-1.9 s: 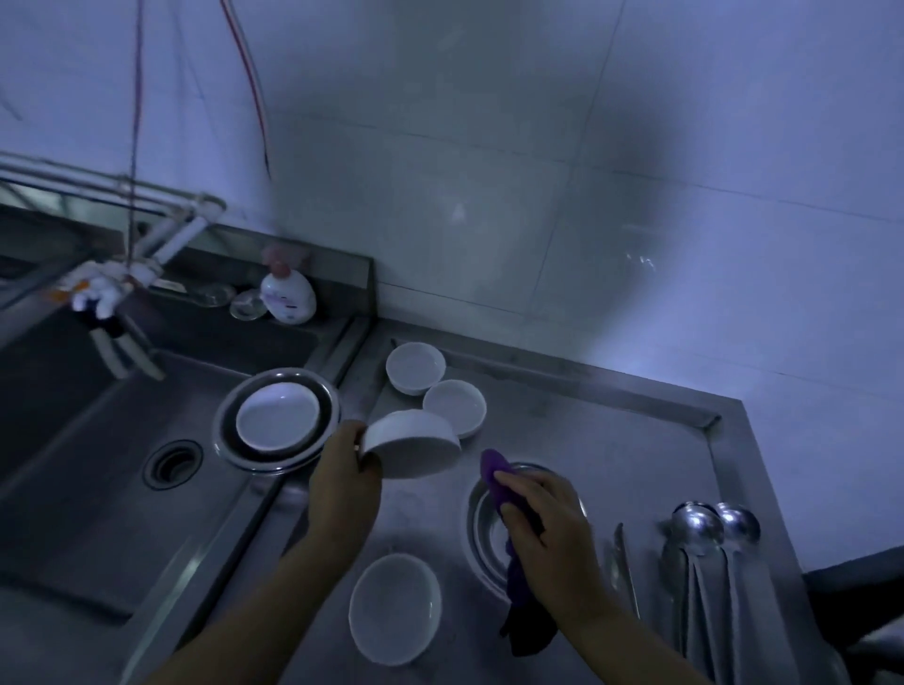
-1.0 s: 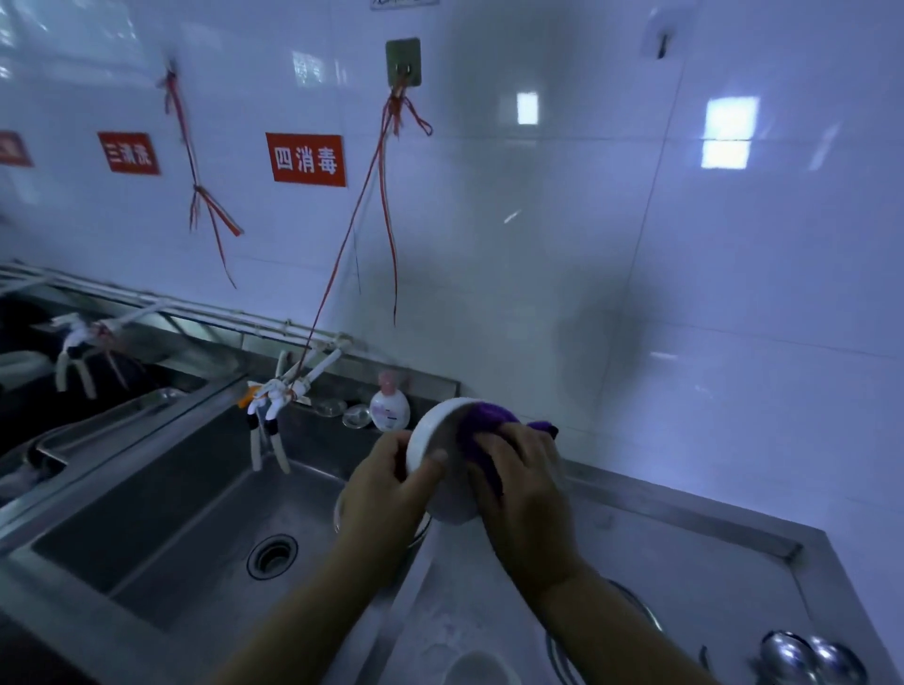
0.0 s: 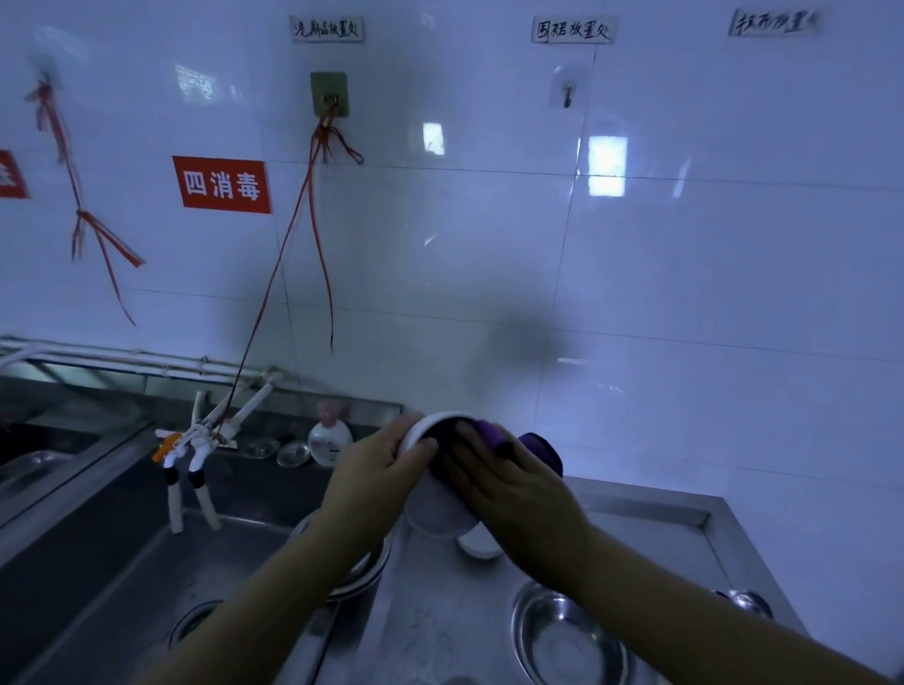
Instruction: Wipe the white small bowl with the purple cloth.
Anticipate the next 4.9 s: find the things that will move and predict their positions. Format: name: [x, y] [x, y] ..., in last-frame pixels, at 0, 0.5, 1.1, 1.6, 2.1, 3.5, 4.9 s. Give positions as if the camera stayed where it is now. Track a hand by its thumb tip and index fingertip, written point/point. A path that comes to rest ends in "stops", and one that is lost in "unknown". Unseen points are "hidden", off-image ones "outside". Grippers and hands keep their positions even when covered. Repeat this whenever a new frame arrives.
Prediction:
purple cloth: [487, 439] [456, 496] [461, 477] [453, 483] [446, 512] [462, 499] [545, 508]
small white bowl: [442, 477] [467, 459] [462, 449] [457, 451] [455, 483] [471, 470] [459, 507]
left hand: [430, 440]/[441, 425] [439, 441]/[459, 424] [443, 477]/[438, 440] [425, 450]/[439, 433] [443, 457]/[451, 429] [451, 492]/[457, 441] [438, 539]/[435, 537]
right hand: [474, 482]/[446, 445] [428, 519]/[423, 496] [432, 517]/[432, 489] [437, 517]/[437, 496] [451, 528]/[447, 522] [458, 525]/[451, 512] [525, 489]/[534, 442]

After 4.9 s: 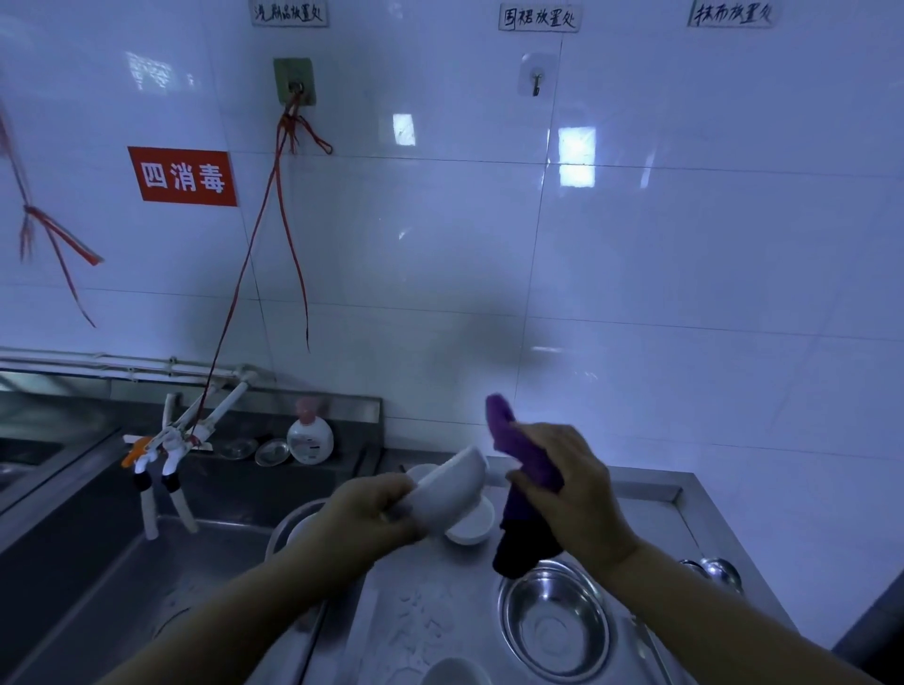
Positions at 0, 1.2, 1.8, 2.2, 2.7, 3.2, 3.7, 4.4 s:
purple cloth: [525, 487] [524, 491] [512, 460] [498, 462] [480, 443] [513, 466] [507, 471] [563, 541]
small white bowl: [442, 491] [475, 450] [462, 449] [454, 445] [450, 454] [457, 440] [456, 446] [499, 516]
left hand: [422, 524]/[419, 522] [439, 465]/[464, 440] [424, 455]/[454, 435] [423, 451]/[445, 426] [449, 448]/[467, 438] [427, 441]/[451, 439] [416, 453]/[447, 442] [467, 504]/[488, 495]
right hand: [506, 470]/[513, 424] [537, 432]/[533, 407] [520, 468]/[505, 453] [499, 474]/[489, 453] [472, 462]/[476, 426] [490, 483]/[494, 448] [492, 488]/[497, 450] [553, 465]/[531, 447]

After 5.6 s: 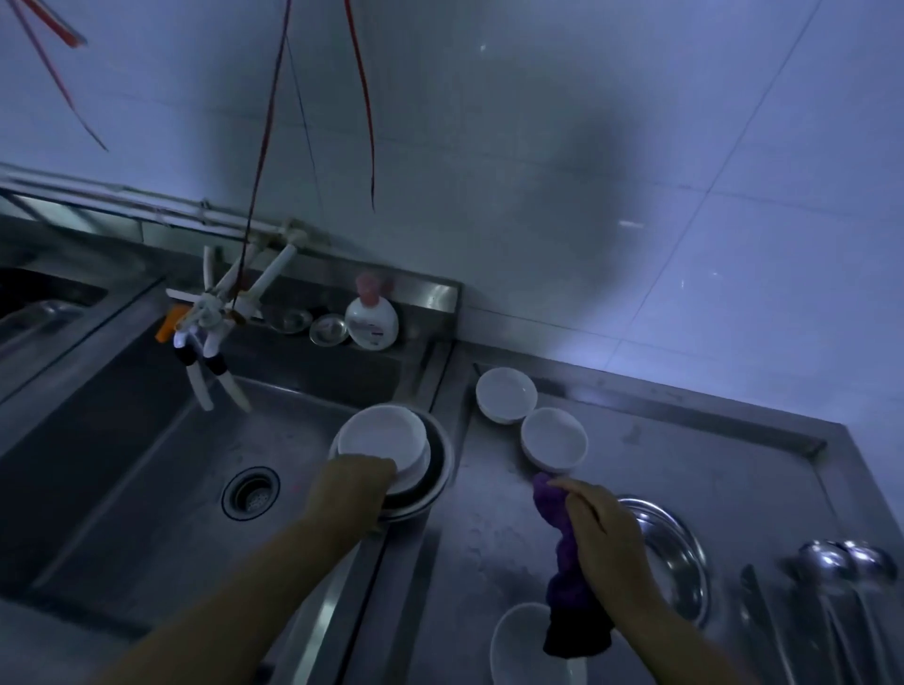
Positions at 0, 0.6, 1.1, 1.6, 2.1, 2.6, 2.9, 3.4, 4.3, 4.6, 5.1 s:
purple cloth: [568, 568] [565, 569] [596, 580] [665, 640] outside outside outside [804, 572] [790, 583] [711, 584] [697, 628]
small white bowl: [534, 651] [534, 651] [534, 651] [541, 664] [564, 623] [705, 628] [752, 658] [671, 643] [694, 666] [735, 662] [755, 620]
right hand: [571, 500]/[548, 490] [577, 503]/[555, 488] [610, 509]/[586, 496] [667, 565]/[643, 546] [688, 593]/[670, 578] [720, 581]/[704, 540] [800, 598]/[751, 526] [616, 576]/[640, 529] [771, 640]/[694, 617] [706, 639]/[683, 593] outside/[622, 648]

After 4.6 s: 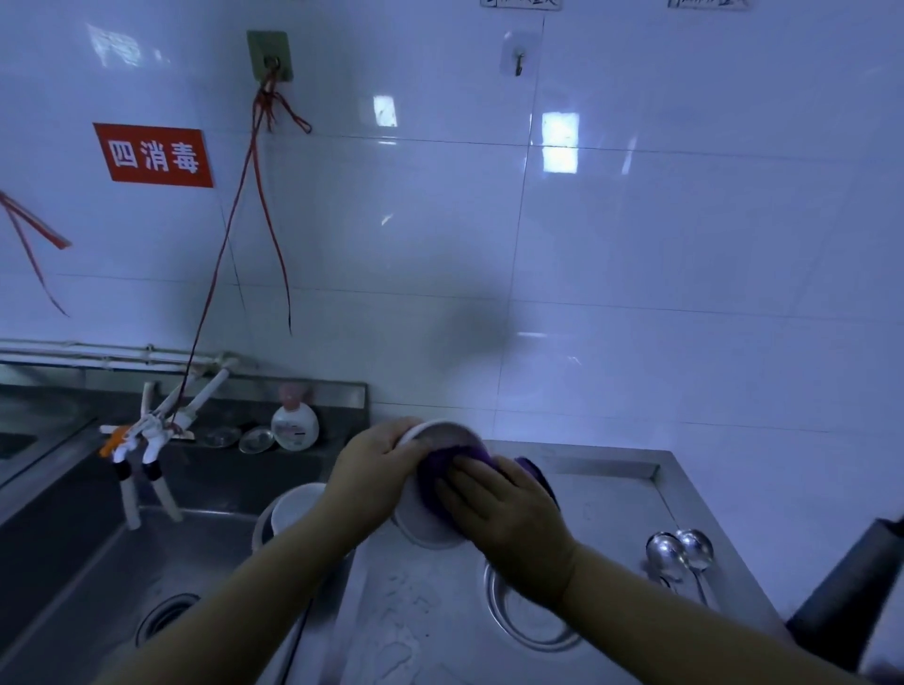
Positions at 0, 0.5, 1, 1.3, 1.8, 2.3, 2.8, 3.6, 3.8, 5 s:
purple cloth: [452, 470] [437, 484] [431, 471] [414, 481] [420, 452] [436, 437] [437, 516] [447, 509] [450, 460] [458, 502]
small white bowl: [439, 480] [447, 460] [443, 442] [436, 454] [435, 426] [450, 408] [443, 489] [451, 478] [463, 431] [451, 479]
left hand: [427, 441]/[449, 437] [423, 431]/[440, 424] [419, 425]/[438, 411] [414, 429]/[429, 428] [405, 429]/[410, 407] [432, 445]/[426, 398] [422, 466]/[439, 457] [433, 451]/[447, 450] [443, 447]/[442, 423] [448, 522]/[454, 514]
right hand: [453, 500]/[440, 479] [413, 526]/[402, 502] [423, 494]/[416, 481] [409, 510]/[402, 492] [396, 489]/[398, 465] [426, 466]/[422, 451] [444, 524]/[438, 528] [456, 509]/[450, 511] [445, 480]/[443, 471] [473, 521]/[458, 499]

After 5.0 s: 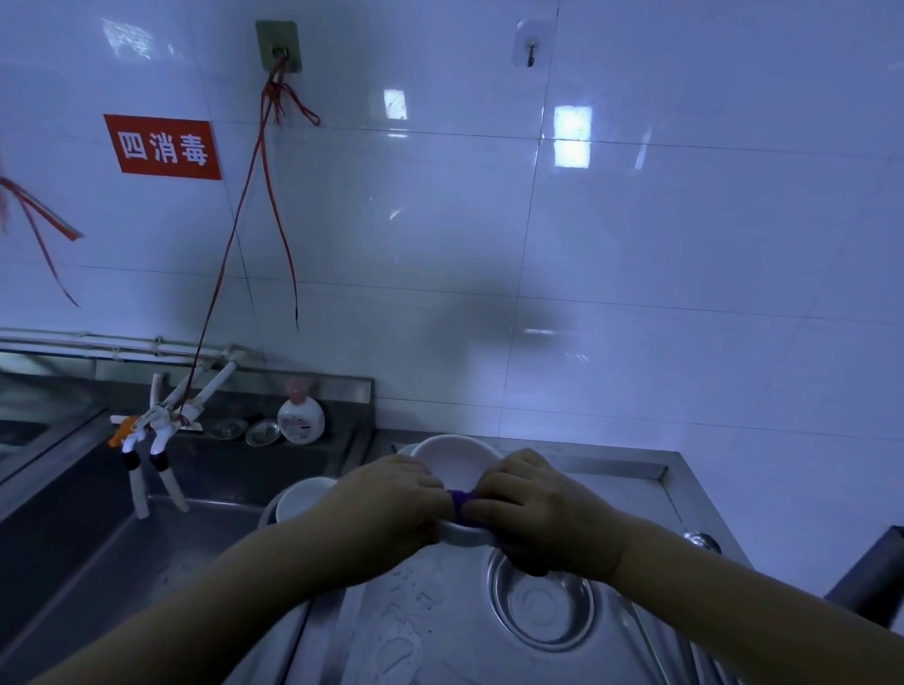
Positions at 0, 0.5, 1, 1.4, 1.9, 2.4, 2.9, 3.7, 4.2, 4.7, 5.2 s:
purple cloth: [462, 503] [487, 468] [396, 416] [385, 475] [364, 440] [354, 466] [355, 447] [541, 484] [568, 487] [597, 492] [600, 505]
small white bowl: [455, 480] [446, 464] [396, 470] [365, 435] [347, 423] [348, 439] [362, 447] [484, 442] [497, 465] [533, 490] [548, 488]
left hand: [451, 524]/[458, 515] [430, 483]/[443, 469] [376, 455]/[402, 433] [311, 444]/[340, 419] [293, 419]/[312, 401] [296, 431]/[314, 418] [326, 436]/[342, 425] [464, 437]/[481, 428] [495, 465]/[510, 453] [526, 479]/[539, 468] [544, 482]/[566, 481]
right hand: [477, 523]/[462, 500] [470, 438]/[480, 390] [392, 435]/[387, 407] [400, 420]/[397, 384] [364, 447]/[360, 424] [352, 473]/[346, 456] [348, 468]/[344, 430] [552, 439]/[539, 415] [573, 458]/[554, 444] [585, 448]/[566, 434] [586, 433]/[567, 432]

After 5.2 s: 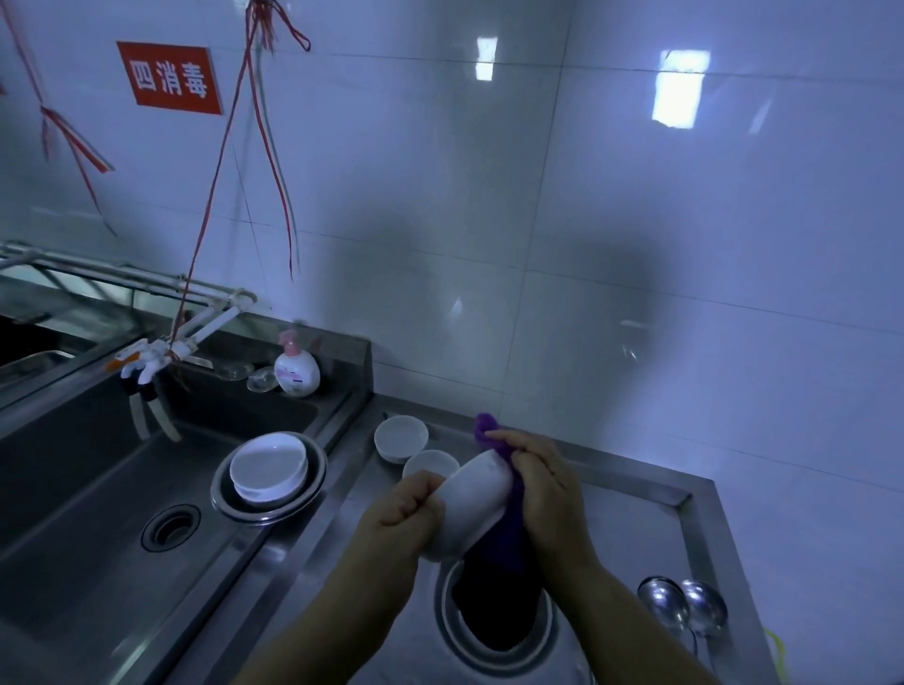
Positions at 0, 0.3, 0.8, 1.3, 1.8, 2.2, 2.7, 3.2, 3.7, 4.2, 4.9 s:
purple cloth: [506, 544] [449, 558] [382, 526] [376, 525] [383, 521] [417, 522] [463, 538] [465, 538] [418, 543] [355, 516] [233, 514]
small white bowl: [466, 504] [401, 490] [263, 441] [263, 450] stops
small white bowl: [429, 468] [429, 468] [429, 468] [429, 468] [429, 468] [429, 468] [432, 483] [416, 471] [368, 450] [329, 460] [315, 474]
left hand: [437, 500]/[463, 504] [363, 484]/[384, 482] [252, 451]/[265, 445] [242, 473]/[256, 478] [247, 478]/[257, 481] [353, 482]/[361, 459] [415, 490]/[404, 492] [388, 473]/[386, 460] [342, 471]/[321, 425] [293, 464]/[275, 428] [230, 444]/[242, 442]
right hand: [516, 448]/[488, 443] [453, 469]/[437, 462] [390, 461]/[374, 450] [389, 468]/[376, 455] [396, 464]/[383, 451] [434, 468]/[425, 454] [480, 492]/[474, 481] [462, 466]/[463, 459] [399, 461]/[398, 482] [348, 451]/[377, 440] [201, 594]/[198, 526]

